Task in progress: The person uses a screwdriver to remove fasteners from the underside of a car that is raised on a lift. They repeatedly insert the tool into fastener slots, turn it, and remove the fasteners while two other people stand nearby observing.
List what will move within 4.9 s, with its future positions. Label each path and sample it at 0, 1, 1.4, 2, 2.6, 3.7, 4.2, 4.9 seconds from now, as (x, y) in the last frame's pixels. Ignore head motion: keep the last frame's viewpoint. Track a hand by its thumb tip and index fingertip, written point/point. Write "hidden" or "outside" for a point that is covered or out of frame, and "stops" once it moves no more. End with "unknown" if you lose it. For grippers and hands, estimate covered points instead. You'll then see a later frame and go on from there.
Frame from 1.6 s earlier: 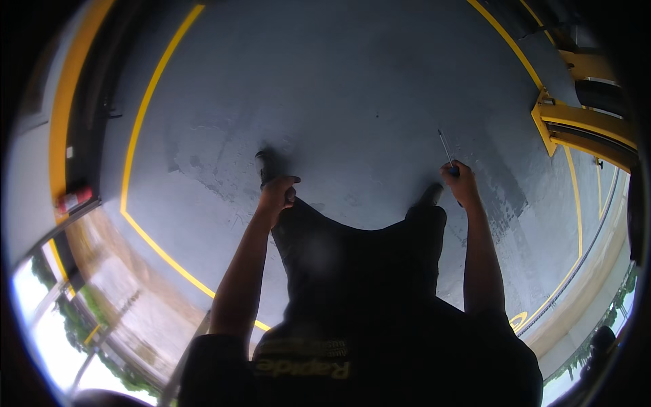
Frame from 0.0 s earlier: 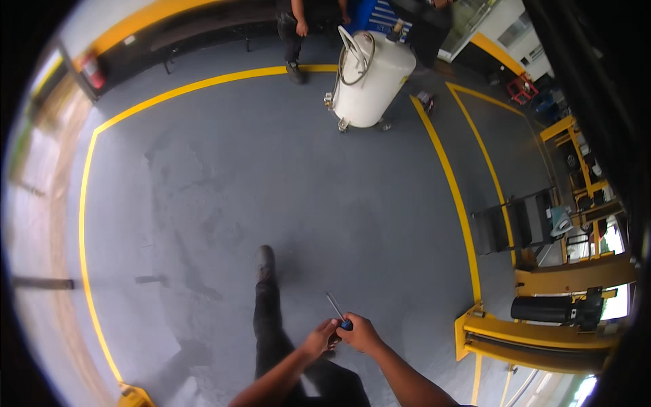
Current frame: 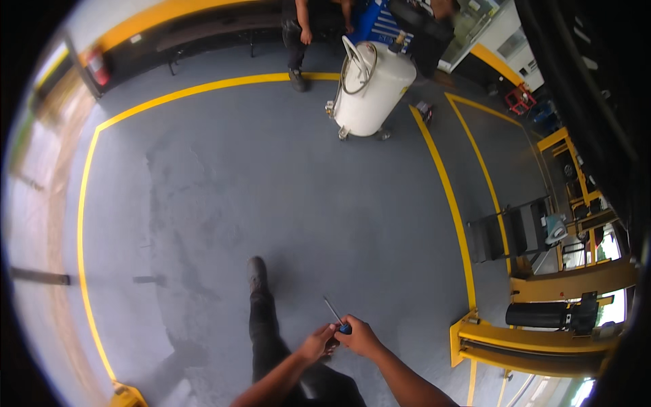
blue and black handled screwdriver: (341, 323) hidden hidden hidden hidden hidden hidden (92, 329)

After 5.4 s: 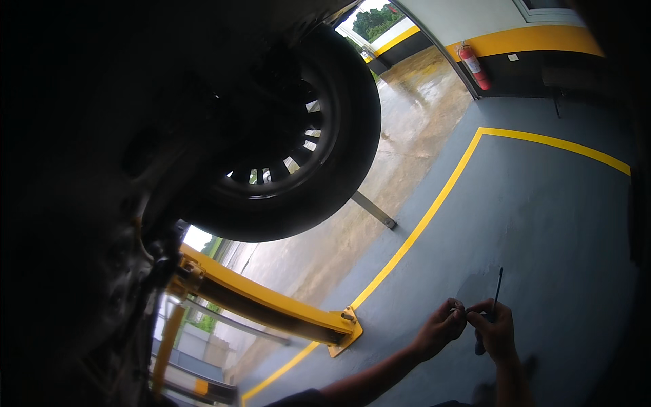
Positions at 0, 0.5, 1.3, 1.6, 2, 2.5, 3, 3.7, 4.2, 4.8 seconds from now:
blue and black handled screwdriver: (492, 311) (477, 261) (455, 199) (436, 59) (355, 100) (525, 169) (545, 147) (585, 157) (598, 188) (573, 152)
small black fastener clip: (461, 310) (444, 269) hidden hidden hidden hidden hidden hidden hidden hidden
left hand: (457, 310)/(462, 311) (440, 272)/(444, 262) (369, 187)/(402, 138) (363, 7)/outside (168, 79)/outside (252, 16)/outside outside outside (150, 48)/(146, 27) (149, 111)/(147, 79)
right hand: (470, 316)/(472, 314) (447, 273)/(451, 273) (421, 269)/(392, 254) (459, 184)/(369, 152) (416, 198)/(322, 181) (565, 208)/(499, 184) (529, 255)/(599, 242) unknown

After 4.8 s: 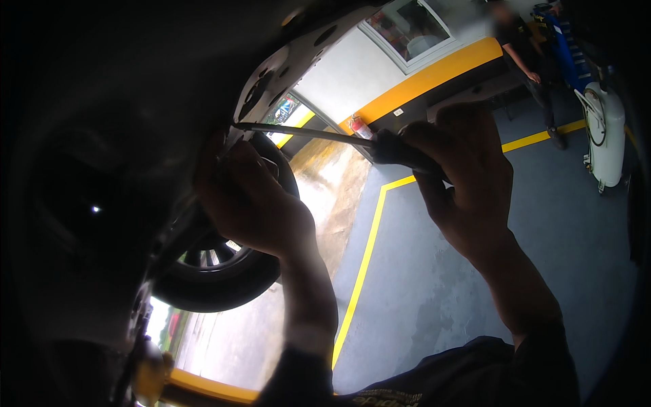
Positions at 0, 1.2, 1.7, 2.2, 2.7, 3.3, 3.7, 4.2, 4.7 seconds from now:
blue and black handled screwdriver: (368, 144) (362, 157) (361, 167) (407, 159) (408, 116) (400, 9) (414, 80) (397, 8) (468, 117)
left hand: (237, 154)/(224, 141) (296, 115)/(297, 110) (302, 124)/(301, 103) (257, 110)/(277, 89) (257, 101)/(280, 143) (268, 90)/(290, 90) (263, 91)/(286, 116) (258, 95)/(285, 126) (295, 131)/(309, 117)
right hand: (408, 157)/(410, 131) (372, 195)/(385, 161) (378, 205)/(386, 175) (415, 191)/(426, 155) (437, 153)/(440, 104) (472, 43)/outside (450, 112)/(439, 64) (499, 37)/outside (489, 164)/(481, 113)

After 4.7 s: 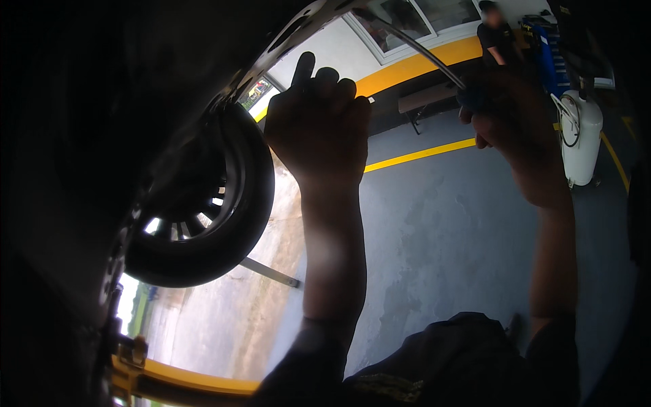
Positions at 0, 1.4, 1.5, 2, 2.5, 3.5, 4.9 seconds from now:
blue and black handled screwdriver: (460, 86) (443, 23) (444, 4) (439, 24) (435, 8) (485, 51) (441, 232)
left hand: (302, 81)/(317, 70) (297, 38)/(322, 23) (296, 38)/(319, 23) (289, 42)/(315, 30) (298, 42)/(315, 23) (333, 46)/(365, 51) (411, 205)/(421, 205)
right hand: (477, 124)/(470, 85) (464, 48)/(445, 8) (465, 25)/outside (463, 51)/(440, 12) (452, 31)/outside (521, 83)/(514, 49) (451, 231)/(443, 238)

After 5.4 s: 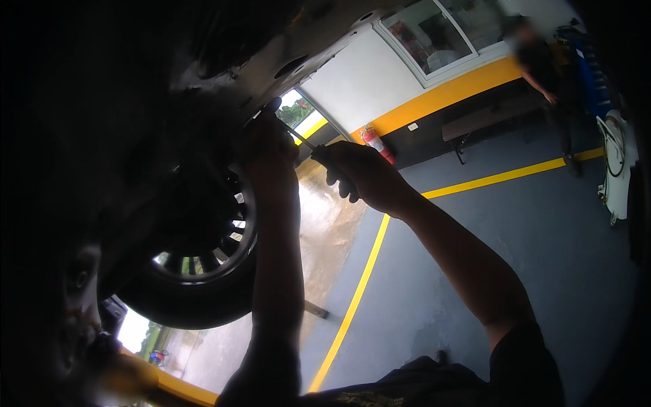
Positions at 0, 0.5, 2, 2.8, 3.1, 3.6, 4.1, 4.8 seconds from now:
blue and black handled screwdriver: (315, 151) (315, 149) (302, 151) (305, 143) (310, 143) (307, 148) (316, 151) (310, 153)
left hand: (274, 125)/(277, 111) (277, 117)/(276, 102) (279, 126)/(273, 114) (271, 124)/(274, 112) (277, 129)/(268, 109) (276, 128)/(267, 113) (299, 139)/(295, 127) (281, 134)/(278, 119)
right hand: (326, 165)/(325, 169) (321, 153)/(332, 169) (318, 160)/(309, 155) (311, 153)/(307, 153) (311, 151)/(316, 151) (310, 161)/(327, 152) (317, 166)/(321, 152) (317, 183)/(311, 156)

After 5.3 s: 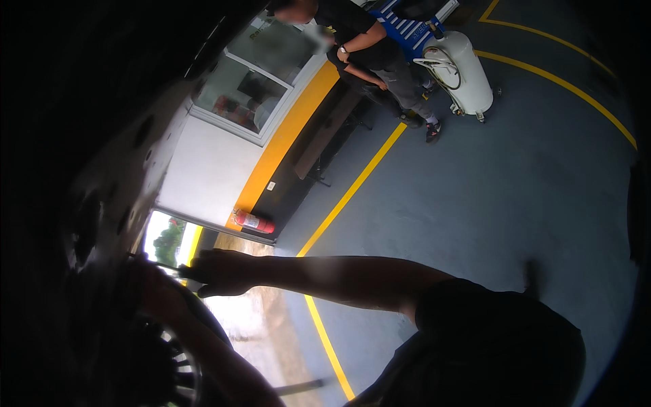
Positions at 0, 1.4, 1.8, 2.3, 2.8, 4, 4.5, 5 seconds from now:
blue and black handled screwdriver: (181, 272) (182, 260) (181, 264) (185, 258) (183, 264) (185, 268) (182, 272) (205, 281)
left hand: (146, 266)/(141, 255) (130, 249)/(137, 252) (130, 252)/(137, 256) (136, 248)/(141, 250) (149, 255)/(136, 246) (129, 259)/(143, 247) (132, 257)/(145, 247) (140, 261)/(152, 268)
right hand: (200, 291)/(187, 274) (201, 281)/(201, 265) (199, 275)/(199, 268) (198, 270)/(193, 263) (190, 273)/(191, 265) (197, 280)/(188, 263) (202, 284)/(184, 269) (238, 296)/(216, 279)

